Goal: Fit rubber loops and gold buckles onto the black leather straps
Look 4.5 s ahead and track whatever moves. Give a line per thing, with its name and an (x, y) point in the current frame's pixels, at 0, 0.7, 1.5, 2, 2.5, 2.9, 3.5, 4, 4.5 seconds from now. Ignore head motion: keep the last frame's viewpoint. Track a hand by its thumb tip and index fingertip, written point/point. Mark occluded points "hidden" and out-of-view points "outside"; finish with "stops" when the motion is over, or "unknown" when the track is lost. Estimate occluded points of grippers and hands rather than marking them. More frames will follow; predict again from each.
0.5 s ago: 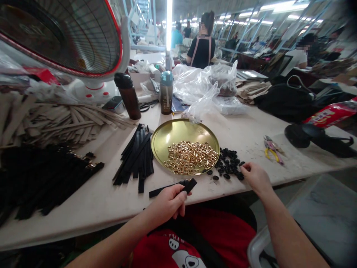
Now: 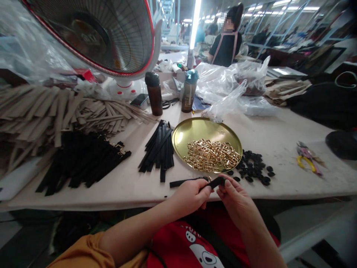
black leather strap: (211, 185) (211, 189) (210, 183) (209, 183) (213, 180) (205, 193) (205, 197) (206, 199) (197, 180)
black rubber loop: (222, 181) (218, 186) (254, 164) hidden hidden hidden hidden hidden hidden
black rubber loop: hidden hidden hidden (266, 164) (224, 175) (214, 191) (210, 197) (209, 198) hidden
left hand: (212, 189)/(212, 197) (213, 191)/(211, 200) (212, 186)/(210, 195) (210, 185)/(209, 195) (215, 183)/(215, 191) (204, 195)/(203, 203) (207, 201)/(204, 208) (209, 205)/(208, 213) (199, 183)/(200, 185)
right hand: (225, 180)/(221, 175) (222, 185)/(216, 184) (253, 166)/(253, 160) (268, 166)/(267, 163) (226, 174)/(224, 176) (215, 190)/(215, 187) (211, 198)/(210, 197) (210, 199)/(209, 202) (207, 182)/(202, 184)

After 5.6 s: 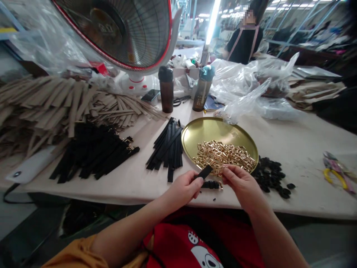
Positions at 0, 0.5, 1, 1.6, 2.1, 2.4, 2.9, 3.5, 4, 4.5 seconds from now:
black leather strap: (202, 175) (196, 181) (204, 201) (202, 192) (206, 182) (206, 185) (209, 189) (206, 181) (209, 171) (203, 178)
gold buckle: (221, 173) (207, 185) (212, 199) (202, 190) (202, 182) (203, 185) (205, 188) (202, 178) hidden hidden
left hand: (203, 180)/(201, 185) (204, 187)/(202, 190) (204, 206)/(201, 215) (200, 199)/(201, 199) (205, 188)/(204, 191) (205, 190)/(200, 192) (209, 195)/(202, 197) (212, 185)/(206, 181) (211, 173)/(207, 177) (206, 181)/(201, 185)
right hand: (223, 170)/(221, 170) (208, 188)/(207, 178) (212, 198)/(204, 187) (203, 193)/(199, 182) (204, 185)/(200, 174) (212, 181)/(210, 191) (214, 186)/(215, 198) (215, 185)/(208, 191) (278, 164)/(273, 163) (266, 165)/(266, 166)

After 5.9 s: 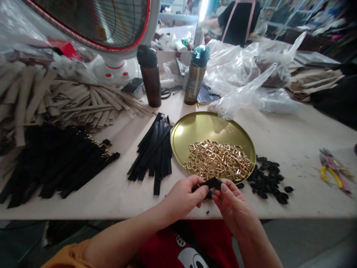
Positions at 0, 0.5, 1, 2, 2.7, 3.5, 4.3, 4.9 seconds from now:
black leather strap: (204, 185) (197, 199) (199, 226) (196, 212) (196, 210) (199, 230) (192, 218) (193, 236)
gold buckle: hidden hidden hidden hidden hidden hidden (201, 225) (213, 236)
black rubber loop: (219, 185) (207, 193) (212, 224) (207, 212) (205, 210) (201, 230) (198, 221) (200, 238)
left hand: (208, 189)/(207, 194) (198, 203)/(200, 208) (197, 236)/(200, 237) (199, 218)/(203, 220) (199, 215)/(202, 222) (194, 232)/(191, 229) (197, 223)/(196, 214) (194, 254)/(198, 234)
right hand: (221, 186)/(221, 183) (210, 195)/(209, 192) (216, 225)/(210, 213) (212, 211)/(208, 202) (207, 211)/(205, 203) (205, 227)/(200, 219) (201, 228)/(198, 217) (204, 236)/(204, 220)

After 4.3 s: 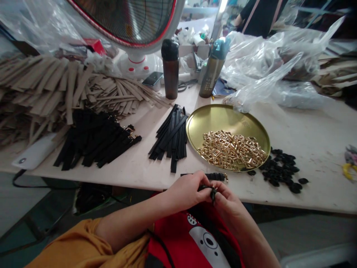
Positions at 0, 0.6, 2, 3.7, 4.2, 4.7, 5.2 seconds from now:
black leather strap: (206, 188) (207, 201) (205, 210) (209, 174) (117, 136) hidden hidden
black leather strap with gold buckle: (208, 176) (208, 176) (208, 176) (212, 175) (116, 142) hidden hidden
black leather strap: hidden hidden hidden hidden hidden (166, 135) (209, 178)
gold buckle: (214, 193) (224, 201) hidden hidden hidden hidden hidden
black rubber loop: (211, 190) (213, 202) (208, 211) hidden hidden hidden hidden
left hand: (211, 191)/(209, 187) (209, 210)/(211, 199) (205, 213)/(203, 219) (201, 178)/(199, 177) (117, 140)/(113, 131) (172, 134)/(170, 132) (198, 183)/(195, 182)
right hand: (215, 193)/(211, 188) (217, 200)/(216, 192) (212, 211)/(213, 209) unknown

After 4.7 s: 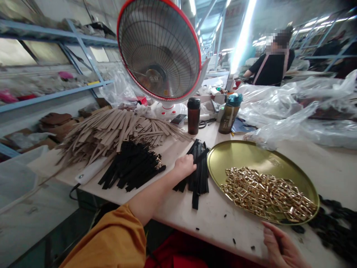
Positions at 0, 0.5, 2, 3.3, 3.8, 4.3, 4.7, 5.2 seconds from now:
black leather strap: (190, 165) (238, 221) (243, 244) (236, 267) (237, 259) (242, 257) (260, 242) (253, 247)
black rubber loop: hidden hidden (298, 241) (289, 243) outside hidden hidden hidden
black rubber loop: hidden hidden hidden hidden hidden hidden (288, 242) (269, 251)
left hand: (196, 165)/(193, 163) (226, 223)/(223, 222) (267, 240)/(279, 249) (266, 265)/outside (264, 253)/(268, 261) (263, 253)/(268, 263) (264, 246)/(264, 261) (253, 253)/(245, 260)
right hand: (266, 232)/(264, 225) (269, 231)/(264, 228) (301, 239)/(296, 228) (296, 246)/(291, 238) outside unknown

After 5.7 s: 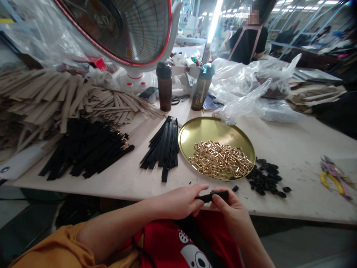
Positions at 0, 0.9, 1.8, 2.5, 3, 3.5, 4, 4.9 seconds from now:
black leather strap: (204, 199) (188, 168) (195, 198) (201, 198) (199, 200) (199, 203) (209, 190) (216, 181)
gold buckle: hidden (203, 169) (201, 196) (198, 196) (195, 198) (195, 200) (202, 185) hidden
left hand: (201, 203)/(210, 188) (198, 170)/(195, 171) (198, 201)/(197, 208) (199, 202)/(196, 207) (197, 206)/(195, 211) (197, 206)/(195, 212) (211, 193)/(201, 196) (217, 182)/(214, 186)
right hand: (213, 196)/(213, 193) (203, 170)/(206, 170) (202, 199)/(202, 193) (203, 198)/(200, 196) (198, 201)/(200, 200) (201, 206)/(201, 203) (212, 199)/(210, 194) (273, 164)/(272, 163)

